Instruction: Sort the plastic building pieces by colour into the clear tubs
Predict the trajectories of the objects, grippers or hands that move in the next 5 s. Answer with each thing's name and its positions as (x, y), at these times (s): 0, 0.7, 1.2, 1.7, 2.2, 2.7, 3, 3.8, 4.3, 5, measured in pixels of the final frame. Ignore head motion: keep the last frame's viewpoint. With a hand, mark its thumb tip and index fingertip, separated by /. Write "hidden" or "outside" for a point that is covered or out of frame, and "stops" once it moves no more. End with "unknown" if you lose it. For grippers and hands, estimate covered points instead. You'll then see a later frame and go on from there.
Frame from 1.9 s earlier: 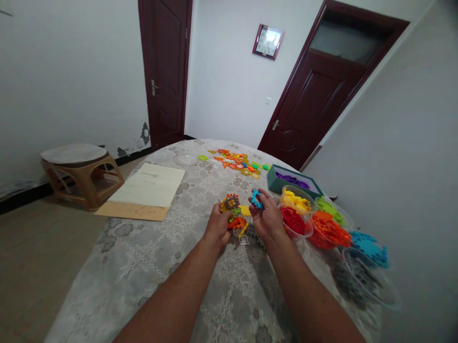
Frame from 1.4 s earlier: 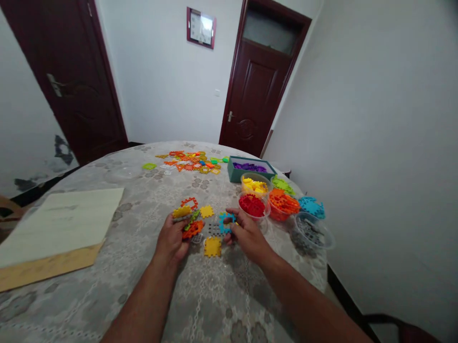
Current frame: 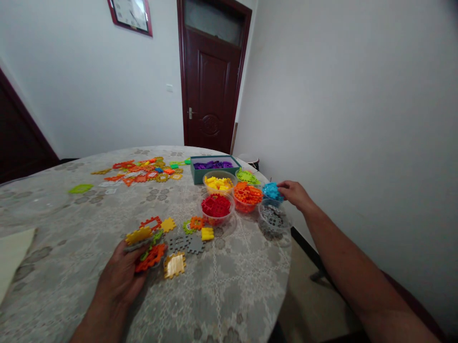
yellow toothed plate: (139, 235) (139, 236) (139, 236) (146, 235) (147, 237) (158, 230) (194, 191) hidden hidden hidden
grey toothed plate: (138, 245) (139, 245) (139, 245) (144, 245) (147, 248) (152, 248) (147, 246) (151, 247) (203, 218) hidden
orange gear piece: (151, 257) (151, 258) (151, 258) (157, 258) (154, 266) (158, 265) (159, 259) (158, 266) (160, 262) (161, 269)
lime green gear piece: (151, 246) (152, 245) (152, 247) (158, 246) (156, 251) (166, 242) (161, 244) (163, 244) (164, 243) (167, 249)
left hand: (151, 244)/(146, 234) (152, 246)/(147, 233) (154, 245)/(148, 232) (159, 244)/(150, 234) (160, 249)/(154, 234) (163, 247)/(159, 230) (159, 248)/(154, 235) (164, 250)/(160, 232) (165, 247)/(161, 232) (167, 253)/(166, 236)
right hand: (279, 189)/(277, 187) (285, 181)/(283, 180) (286, 183)/(283, 185) (267, 194)/(265, 191) (166, 235)/(152, 229) (170, 228)/(167, 228) (202, 192)/(200, 191) (160, 250)/(151, 250) (201, 222)/(196, 217) (242, 211)/(239, 208)

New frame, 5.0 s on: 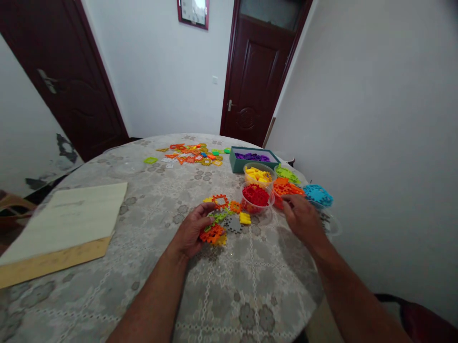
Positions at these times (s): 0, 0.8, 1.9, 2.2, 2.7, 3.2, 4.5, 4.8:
red toothed frame piece: (220, 201) (273, 184) (260, 186) (255, 191) hidden hidden hidden hidden
orange gear piece: (212, 232) (208, 227) (205, 224) (206, 225) (207, 225) (208, 225) (285, 188) (287, 189)
lime green gear piece: (217, 218) (210, 215) (207, 213) (206, 212) (205, 214) (206, 212) stops
left hand: (217, 221)/(215, 208) (212, 215)/(210, 204) (208, 213)/(207, 205) (208, 214)/(208, 205) (203, 209)/(206, 206) (209, 220)/(209, 204) stops
right hand: (285, 203)/(281, 200) (274, 187)/(270, 179) (267, 186)/(264, 181) (270, 186)/(264, 182) (262, 196)/(257, 195) (219, 232)/(210, 230) (295, 190)/(291, 189) (298, 191)/(295, 188)

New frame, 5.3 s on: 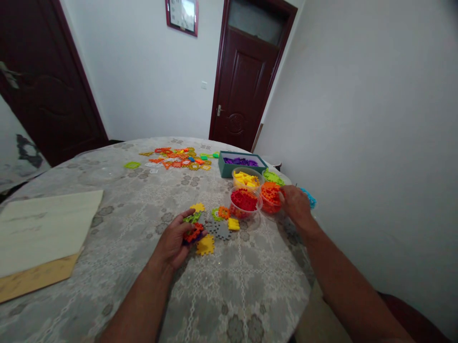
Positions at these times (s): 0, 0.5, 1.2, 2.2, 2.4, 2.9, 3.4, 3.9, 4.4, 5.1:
orange gear piece: (193, 232) (194, 232) (194, 233) (201, 241) (227, 211) (270, 191) hidden hidden hidden hidden
lime green gear piece: (192, 218) (192, 218) (193, 219) (194, 218) (194, 218) (204, 216) (213, 224) (211, 229) (220, 220) (271, 173)
purple frame piece: (195, 239) (195, 239) (198, 240) (196, 234) (195, 236) (200, 238) (207, 250) (208, 251) (207, 250) (203, 239)
left hand: (196, 227)/(194, 211) (196, 227)/(195, 211) (198, 227)/(196, 212) (199, 228)/(196, 211) (198, 227)/(194, 211) (205, 225)/(199, 210) (216, 231)/(215, 217) (220, 240)/(220, 222) (219, 235)/(218, 223) (211, 228)/(206, 215)
right hand: (281, 193)/(281, 192) (290, 190)/(286, 187) (236, 225)/(230, 218) (215, 243)/(210, 244) (239, 214)/(237, 213) (253, 203)/(248, 199) (222, 230)/(219, 222) (222, 229)/(215, 221) (231, 223)/(228, 221) (278, 171)/(275, 170)

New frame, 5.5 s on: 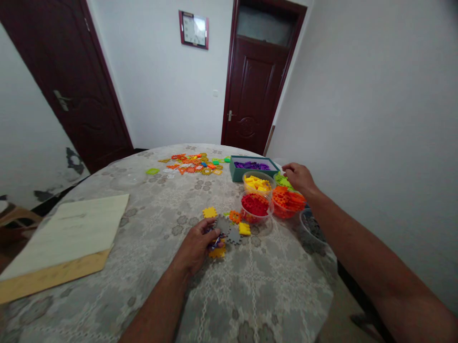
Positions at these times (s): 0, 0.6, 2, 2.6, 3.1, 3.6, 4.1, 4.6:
grey toothed piece: (223, 226) (241, 220) hidden (292, 266) (346, 222) (323, 225) (317, 227) hidden
purple frame piece: (215, 242) (216, 238) (214, 230) (215, 231) (215, 231) (215, 231) (215, 232) (219, 231)
left hand: (222, 231)/(218, 221) (225, 232)/(223, 225) (214, 228)/(217, 217) (216, 227)/(218, 217) (216, 227)/(218, 217) (217, 228)/(218, 217) (217, 228)/(219, 217) (216, 224)/(219, 221)
right hand: (287, 171)/(281, 170) (250, 222)/(245, 220) (286, 240)/(279, 236) (295, 266)/(292, 254) (345, 221)/(340, 214) (340, 231)/(331, 228) (340, 230)/(329, 223) (228, 247)/(217, 237)

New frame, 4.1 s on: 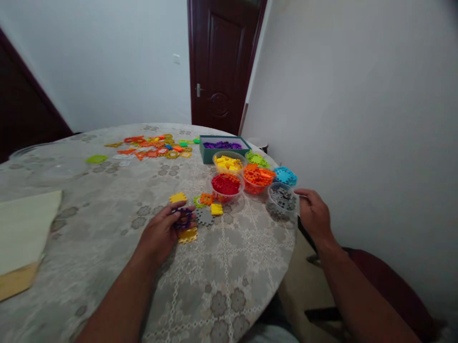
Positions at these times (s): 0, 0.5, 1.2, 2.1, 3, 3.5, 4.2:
purple frame piece: (183, 218) (184, 217) (222, 140) hidden hidden hidden hidden
thick yellow block: (217, 209) (217, 209) (217, 209) (194, 221) (232, 158) hidden hidden
grey gear plates: (204, 216) (204, 216) (204, 216) hidden (187, 217) (182, 213) (168, 215)
left hand: (184, 214)/(186, 203) (181, 211)/(185, 207) (173, 220)/(177, 209) (198, 239)/(191, 212) (190, 223)/(189, 205) (176, 214)/(182, 201) (163, 213)/(162, 199)
right hand: (301, 199)/(293, 194) (196, 232)/(183, 224) (222, 141)/(220, 139) (206, 229)/(197, 221) (237, 157)/(237, 158) (201, 209)/(190, 198) (199, 211)/(201, 201)

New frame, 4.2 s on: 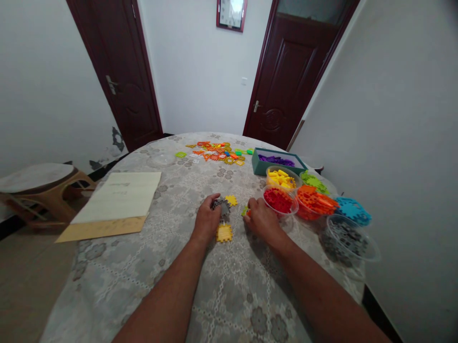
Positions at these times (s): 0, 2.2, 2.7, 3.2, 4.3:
grey gear plates: (222, 210) (217, 200) (211, 197) (207, 200) (217, 201)
small orange toothed piece: hidden (301, 179) (309, 194) hidden hidden
lime green toothed frame: (245, 212) (223, 205) (218, 200) (211, 203) (215, 207)
glossy yellow square plate: (225, 232) (225, 232) (225, 232) (225, 232) (267, 188)
left hand: (220, 207)/(220, 195) (219, 202)/(215, 193) (214, 202)/(210, 193) (210, 200)/(203, 195) (216, 203)/(213, 195)
right hand: (247, 215)/(250, 207) (309, 182)/(305, 173) (322, 193)/(321, 188) (251, 210)/(247, 204) (271, 187)/(266, 184)

